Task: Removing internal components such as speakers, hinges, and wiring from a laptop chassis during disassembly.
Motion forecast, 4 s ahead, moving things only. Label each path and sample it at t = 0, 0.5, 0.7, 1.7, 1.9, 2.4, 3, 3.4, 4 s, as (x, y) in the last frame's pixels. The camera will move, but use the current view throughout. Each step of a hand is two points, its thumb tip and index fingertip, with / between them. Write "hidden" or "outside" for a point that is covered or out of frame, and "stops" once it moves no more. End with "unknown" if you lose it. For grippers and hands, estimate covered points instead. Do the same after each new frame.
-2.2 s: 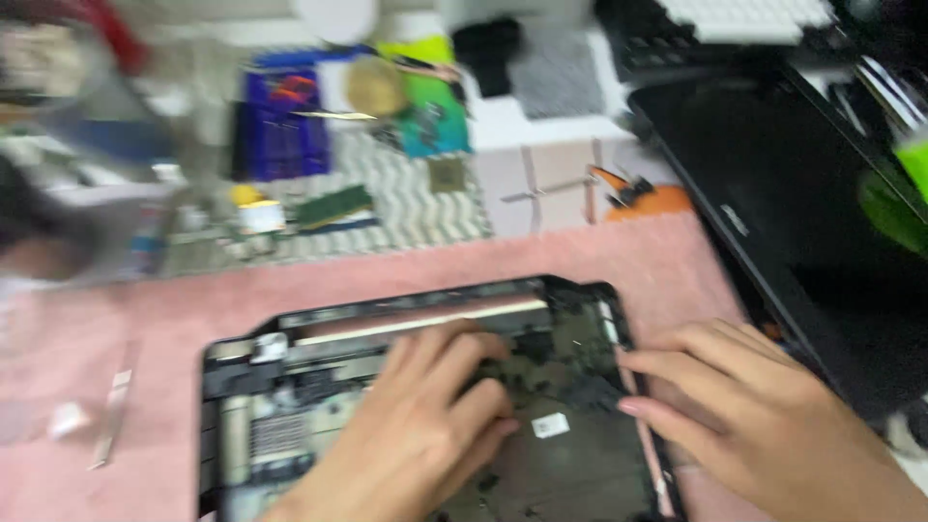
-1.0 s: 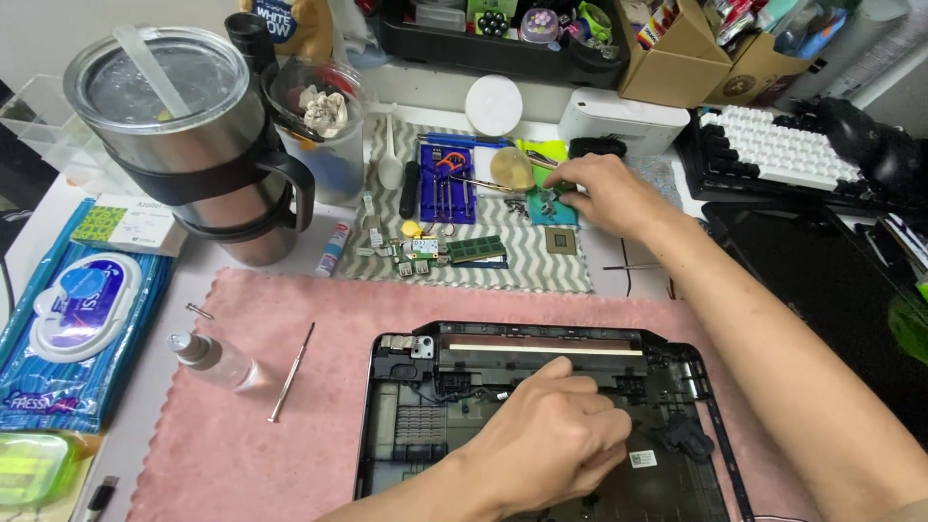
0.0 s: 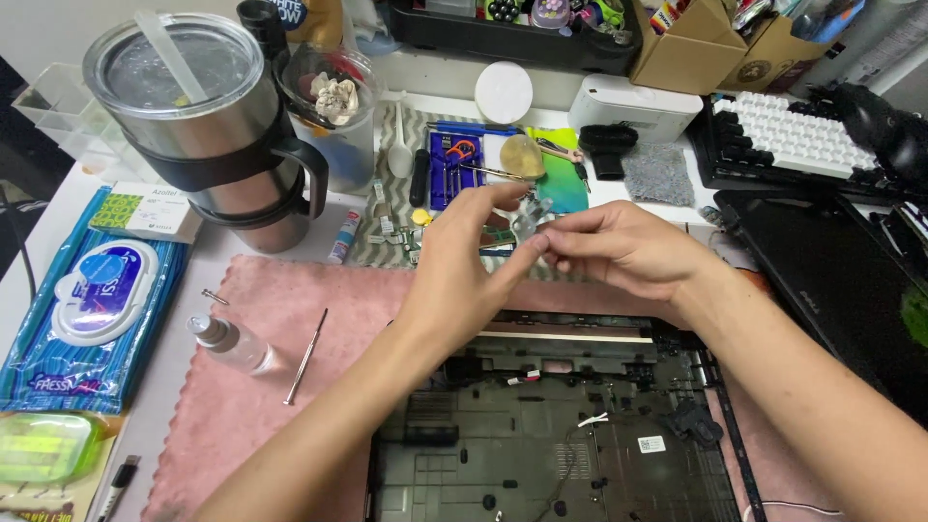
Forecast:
silver metal hinge bracket: (528, 220) (488, 220) (488, 222) (515, 254) (522, 261) (598, 322) (617, 334) (609, 330) (589, 319)
tiny brass threaded insert: hidden hidden hidden hidden hidden (682, 307) (642, 335) (641, 338) (694, 323)
left hand: (542, 242)/(527, 192) (499, 222)/(488, 217) (495, 229)/(484, 227) (505, 263)/(508, 242) (518, 266)/(520, 252) (595, 330)/(600, 306) (629, 361)/(624, 324) (618, 350)/(617, 328) (602, 336)/(599, 315)
right hand: (552, 244)/(532, 245) (544, 205)/(539, 198) (542, 213)/(533, 207) (543, 217)/(545, 213) (556, 207)/(553, 208) (687, 312)/(677, 305) (648, 339)/(635, 340) (648, 348)/(633, 339) (705, 326)/(696, 318)

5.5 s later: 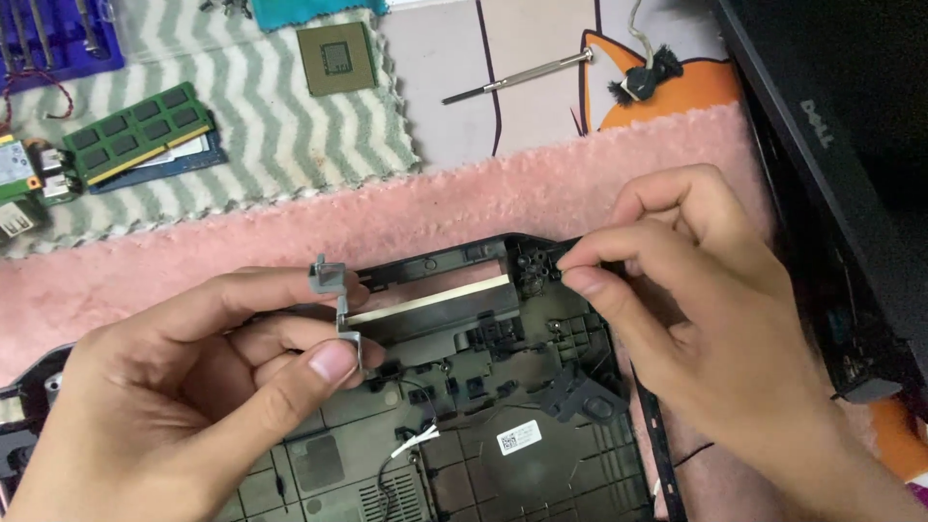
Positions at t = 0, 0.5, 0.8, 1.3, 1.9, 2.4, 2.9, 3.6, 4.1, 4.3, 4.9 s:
silver metal hinge bracket: (341, 307) (348, 307) (351, 306) (350, 309) (354, 307) (355, 309) (353, 311) (356, 306) stops
tiny brass threaded insert: (560, 270) (546, 274) (547, 274) (544, 274) (540, 277) (544, 280) (540, 282) (545, 277) hidden hidden hidden
left hand: (333, 367)/(336, 303) (336, 367)/(344, 299) (337, 367)/(348, 298) (332, 364)/(349, 300) (346, 366)/(362, 304) (345, 368)/(360, 302) (344, 372)/(361, 293) (350, 366)/(361, 303) (351, 364)/(363, 303) (348, 364)/(363, 302) (355, 360)/(364, 290)
right hand: (581, 277)/(571, 274) (561, 272)/(557, 274) (557, 267)/(555, 262) (556, 269)/(554, 267) (556, 271)/(550, 277) (552, 275)/(557, 269) (551, 285)/(550, 284) (564, 290)/(563, 279) (555, 276)/(548, 235) (554, 275)/(547, 242) (562, 274)/(552, 231)

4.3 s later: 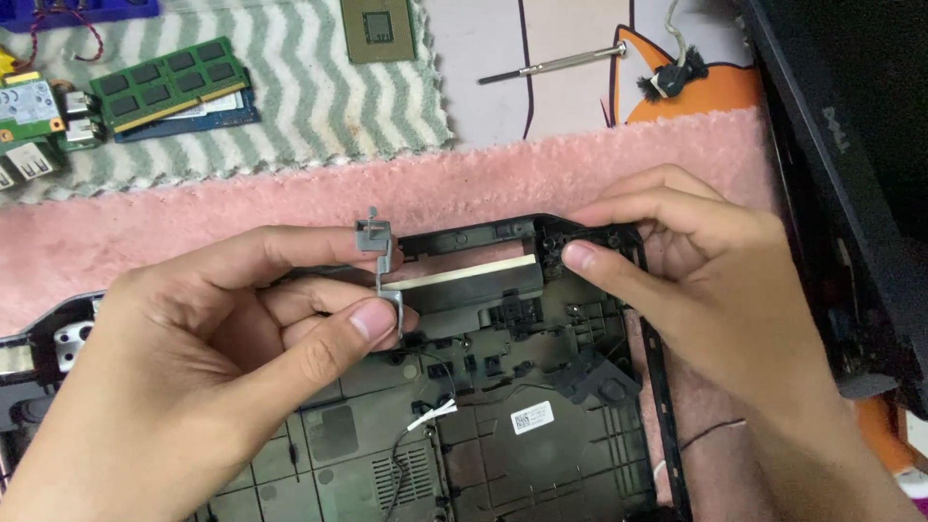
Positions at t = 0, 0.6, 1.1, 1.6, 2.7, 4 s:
left hand: (370, 327)/(385, 269) (377, 324)/(387, 257) (378, 325)/(388, 254) (379, 323)/(391, 260) (366, 341)/(377, 265) (361, 349)/(376, 261)
right hand: (573, 256)/(567, 223) (581, 255)/(572, 213) (571, 248)/(563, 220) (575, 256)/(561, 212) (557, 263)/(546, 236) (556, 269)/(559, 234)

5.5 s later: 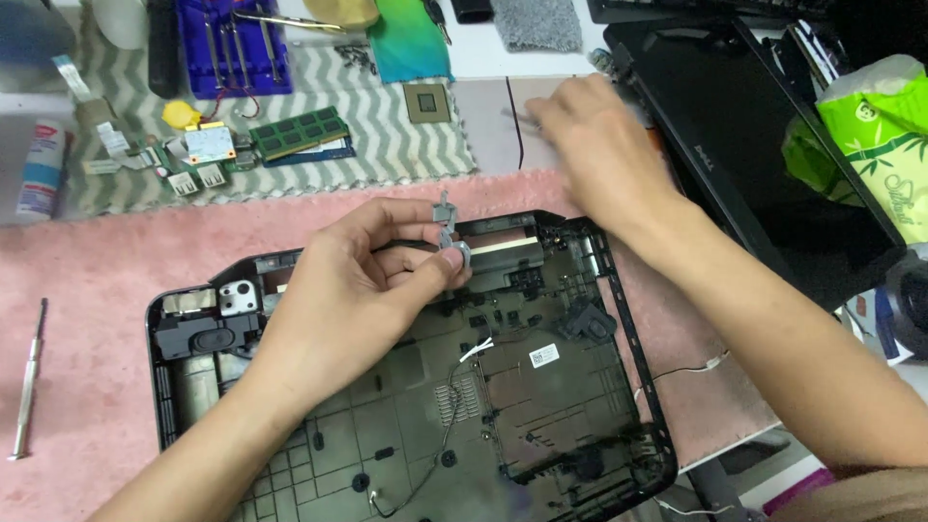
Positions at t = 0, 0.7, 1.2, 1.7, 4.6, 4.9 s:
silver metal hinge bracket: (450, 236) (439, 226) (416, 232) (554, 197) hidden (295, 416)
left hand: (452, 260)/(446, 225) (448, 252)/(450, 223) (422, 261)/(438, 241) (610, 251)/(576, 205) unknown
right hand: (578, 143)/(532, 110) (578, 209)/(587, 211) (574, 217)/(590, 217) (590, 225)/(591, 221) (623, 195)/(622, 193) (612, 200)/(609, 202)

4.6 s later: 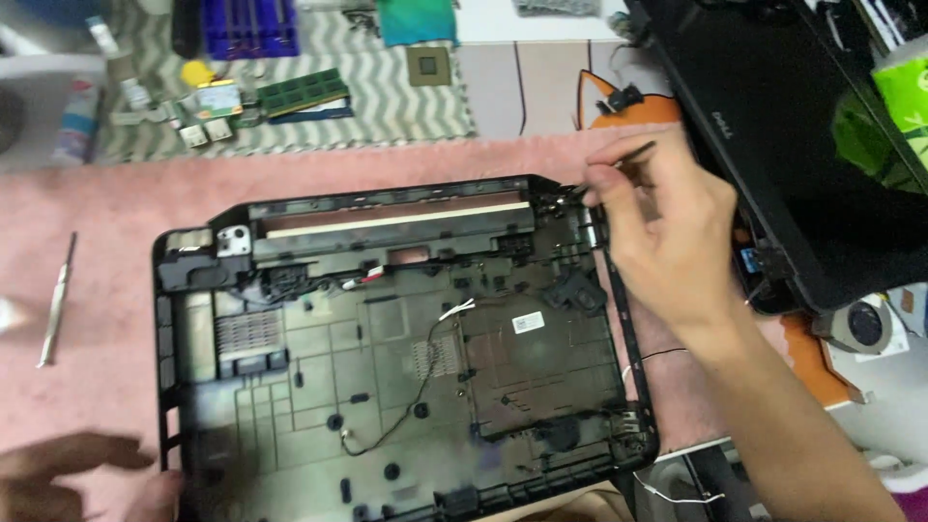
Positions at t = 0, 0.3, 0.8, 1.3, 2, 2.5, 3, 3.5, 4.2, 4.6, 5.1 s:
silver metal hinge bracket: hidden (257, 366) (427, 285) (473, 253) (512, 272) (573, 285) (558, 200) (545, 194) stops
small silver precision screwdriver: (605, 170) (603, 182) (603, 188) (611, 178) (554, 154) (563, 152) stops
right hand: (600, 166)/(600, 165) (590, 172)/(588, 174) (598, 177)/(595, 180) (615, 163)/(607, 165) (581, 170)/(561, 157) (595, 271)/(585, 262) (575, 180)/(576, 180) (564, 180)/(565, 184) (565, 192)/(575, 179) (577, 183)/(584, 178) (573, 186)/(578, 186)

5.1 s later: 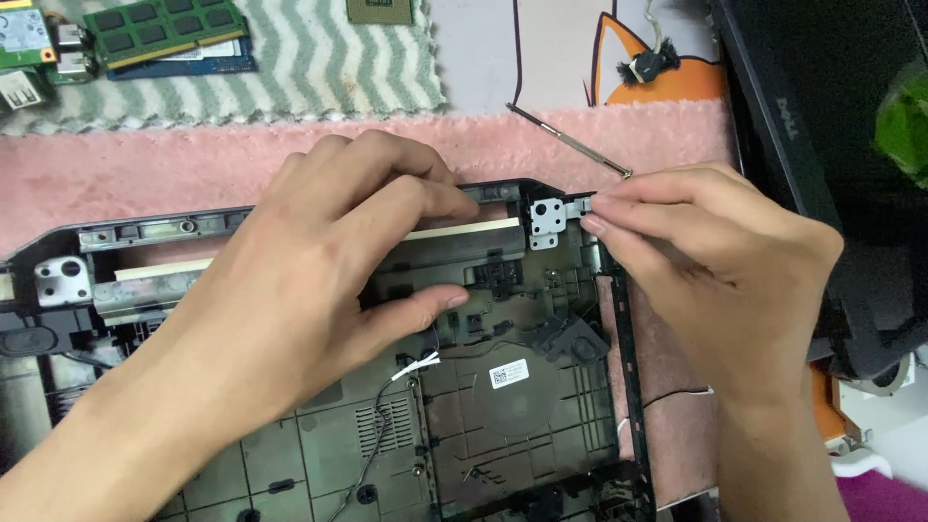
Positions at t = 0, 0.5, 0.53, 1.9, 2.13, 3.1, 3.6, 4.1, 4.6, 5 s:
black plastic laptop speaker: (571, 341) (571, 341) (571, 341) (577, 330) (578, 285) (558, 260) (557, 262) (560, 254) stops
left hand: (460, 300)/(462, 211) (459, 297)/(461, 212) (460, 297)/(460, 212) (469, 304)/(467, 211) (468, 289)/(460, 209) (449, 255)/(460, 215) (451, 257)/(461, 217) (464, 267)/(469, 216) (531, 311)/(527, 235) (573, 303)/(574, 226)
right hand: (587, 205)/(595, 208) (585, 203)/(589, 210) (586, 201)/(587, 210) (587, 376)/(565, 307) (587, 315)/(577, 269) (578, 279)/(568, 263) (576, 277)/(566, 266) (591, 267)/(590, 263) (677, 218)/(659, 219) (674, 237)/(644, 224)

